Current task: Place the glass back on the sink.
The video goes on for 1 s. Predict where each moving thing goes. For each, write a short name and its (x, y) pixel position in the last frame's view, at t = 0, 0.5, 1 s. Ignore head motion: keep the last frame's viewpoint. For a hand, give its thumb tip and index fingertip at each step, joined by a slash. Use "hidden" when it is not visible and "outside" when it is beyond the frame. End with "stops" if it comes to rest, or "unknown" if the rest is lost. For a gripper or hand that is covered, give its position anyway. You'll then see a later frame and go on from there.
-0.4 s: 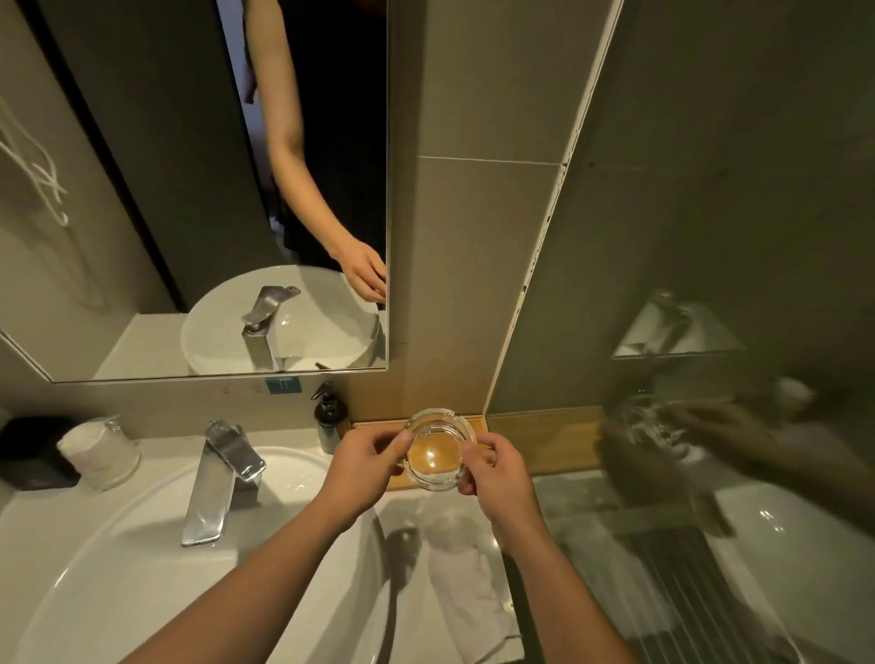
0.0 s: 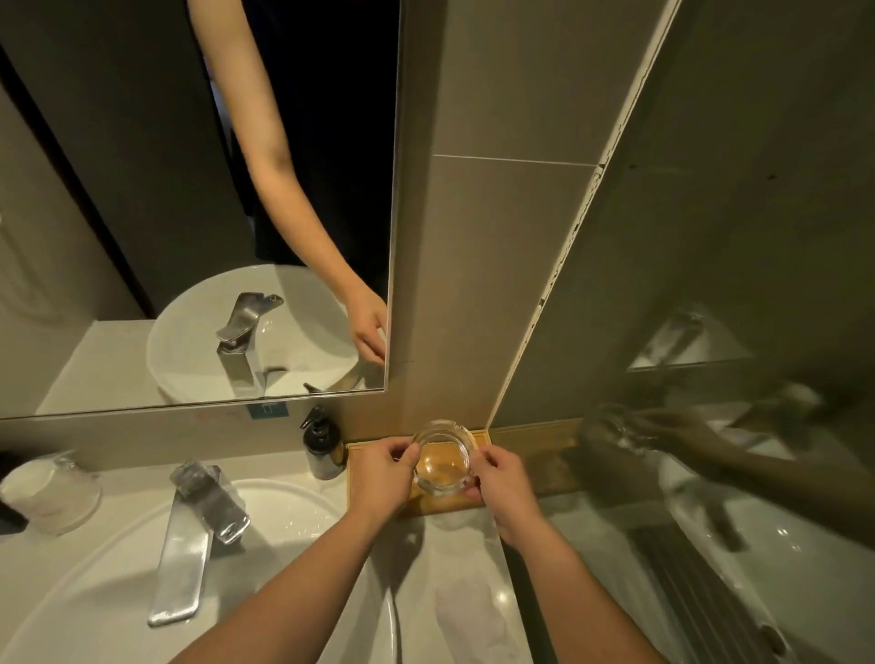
left hand: (417, 444)/(424, 448) (408, 452)/(412, 453) (406, 458)/(412, 463)
right hand: (473, 455)/(460, 455) (455, 452)/(445, 453) (453, 458)/(440, 460)

